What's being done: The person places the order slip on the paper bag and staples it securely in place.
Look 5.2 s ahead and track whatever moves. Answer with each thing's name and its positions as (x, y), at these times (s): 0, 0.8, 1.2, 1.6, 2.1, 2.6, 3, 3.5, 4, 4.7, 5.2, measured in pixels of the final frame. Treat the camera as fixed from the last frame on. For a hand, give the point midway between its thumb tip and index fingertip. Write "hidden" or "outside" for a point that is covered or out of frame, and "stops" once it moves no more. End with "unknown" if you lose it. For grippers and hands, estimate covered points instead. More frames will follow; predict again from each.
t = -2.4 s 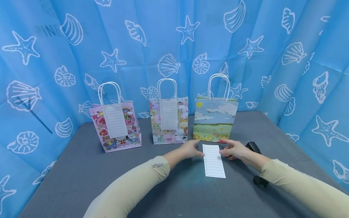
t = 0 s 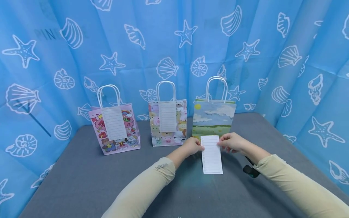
white lined order slip: (212, 154) (213, 141) (215, 134) (215, 130) (215, 123) (215, 120) (215, 119) stops
left hand: (205, 149) (208, 137) (209, 132) (210, 126) (209, 108) (210, 99) (211, 101) stops
right hand: (221, 146) (223, 131) (225, 125) (226, 120) (228, 114) (228, 111) (228, 110) (233, 104) (228, 102) (231, 99) (251, 111)

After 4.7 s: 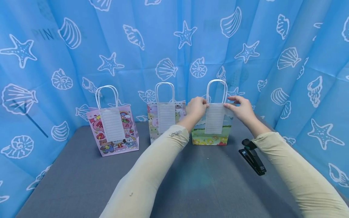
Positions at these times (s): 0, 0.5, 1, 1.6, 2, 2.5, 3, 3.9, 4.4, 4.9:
black stapler: (252, 160) (252, 160) (252, 160) (253, 159) (253, 161) (252, 144) (251, 135) (247, 119) (242, 109) (231, 93)
right hand: (230, 101) (251, 113) (258, 141) (258, 154) (254, 156) (252, 141) (252, 133) (260, 113) (255, 101) (239, 86)

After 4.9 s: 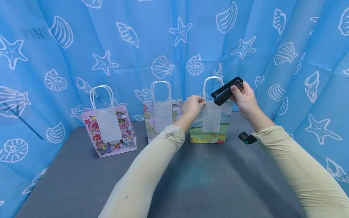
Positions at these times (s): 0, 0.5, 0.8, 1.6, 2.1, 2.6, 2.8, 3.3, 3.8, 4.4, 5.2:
black stapler: (227, 91) (218, 93) (217, 93) (215, 96) (215, 94) (215, 95) (215, 95) (214, 96) (213, 95) (212, 95) (231, 90)
left hand: (209, 102) (210, 103) (210, 103) (210, 103) (210, 103) (209, 103) (213, 103) (215, 109) (215, 109) (214, 108) (205, 102)
right hand: (236, 83) (223, 87) (221, 87) (217, 89) (216, 88) (216, 88) (217, 89) (215, 90) (216, 95) (215, 94) (234, 89)

